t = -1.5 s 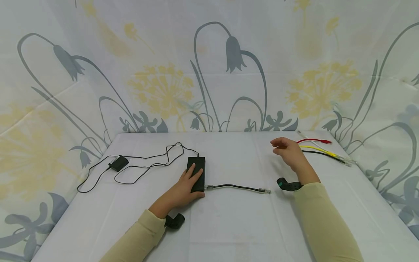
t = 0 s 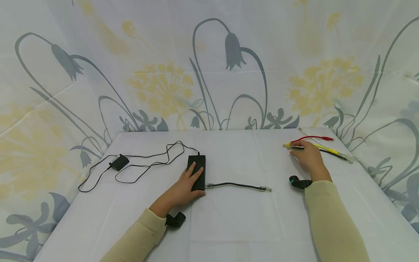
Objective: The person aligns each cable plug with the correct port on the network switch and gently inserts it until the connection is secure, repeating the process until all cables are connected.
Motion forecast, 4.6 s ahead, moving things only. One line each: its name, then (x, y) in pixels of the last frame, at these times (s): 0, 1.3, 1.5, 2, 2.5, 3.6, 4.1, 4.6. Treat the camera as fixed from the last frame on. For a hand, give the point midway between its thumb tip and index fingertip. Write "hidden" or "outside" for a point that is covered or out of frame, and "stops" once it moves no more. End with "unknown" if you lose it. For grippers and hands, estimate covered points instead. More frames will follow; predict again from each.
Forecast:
black ethernet cable: (321, 151) (320, 153) (320, 154) (315, 154) (310, 156) (302, 158) (294, 158) (290, 159)
right hand: (292, 149) (292, 153) (290, 153) (285, 150) (279, 149) (269, 150) (262, 154) (257, 156)

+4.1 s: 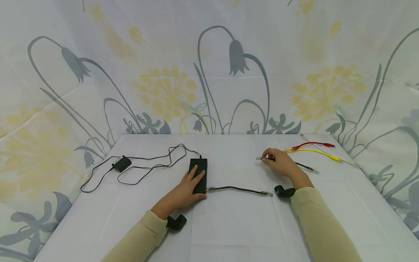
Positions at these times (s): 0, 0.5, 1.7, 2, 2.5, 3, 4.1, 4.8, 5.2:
black ethernet cable: (295, 163) (292, 163) (255, 160) (252, 161) (272, 167) (265, 169) (257, 176) (252, 178) (250, 178)
right hand: (263, 158) (259, 160) (247, 161) (244, 162) (239, 165) (233, 169) (225, 174) (221, 179) (219, 180)

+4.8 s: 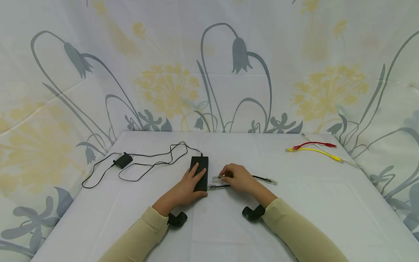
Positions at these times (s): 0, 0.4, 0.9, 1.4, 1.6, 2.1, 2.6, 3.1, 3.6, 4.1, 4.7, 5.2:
black ethernet cable: (253, 177) (251, 177) (249, 178) (247, 178) (246, 179) (247, 180) (246, 179) (245, 179) (244, 179) (245, 180) (249, 183) (222, 182)

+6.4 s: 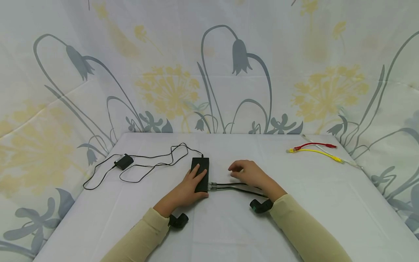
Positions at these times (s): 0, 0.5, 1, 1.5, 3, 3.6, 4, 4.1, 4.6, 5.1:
right hand: (231, 172) (239, 166) (249, 161) (260, 157) (286, 148) (291, 148) (293, 150) (293, 150) (295, 152) (300, 156)

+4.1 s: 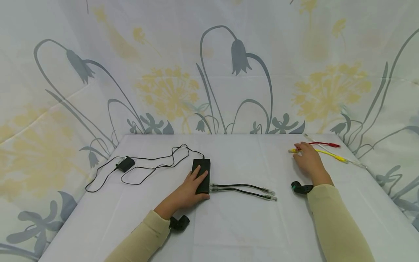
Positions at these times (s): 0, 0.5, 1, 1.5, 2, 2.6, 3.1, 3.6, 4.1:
red ethernet cable: (318, 143) (317, 144) (318, 145) (319, 146) (327, 150) (328, 154) (324, 155) (314, 157) (288, 152)
right hand: (296, 150) (297, 152) (302, 156) (303, 158) (303, 155) (302, 152) (296, 150) (286, 150) (281, 151)

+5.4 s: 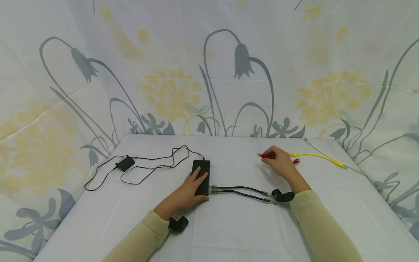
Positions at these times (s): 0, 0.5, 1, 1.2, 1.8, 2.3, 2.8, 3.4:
red ethernet cable: (273, 156) (268, 157) (264, 158) (262, 158) (256, 160) (251, 160) (246, 162) (240, 168)
right hand: (264, 157) (257, 159) (253, 160) (251, 160) (246, 163) (241, 163) (235, 167) (229, 172)

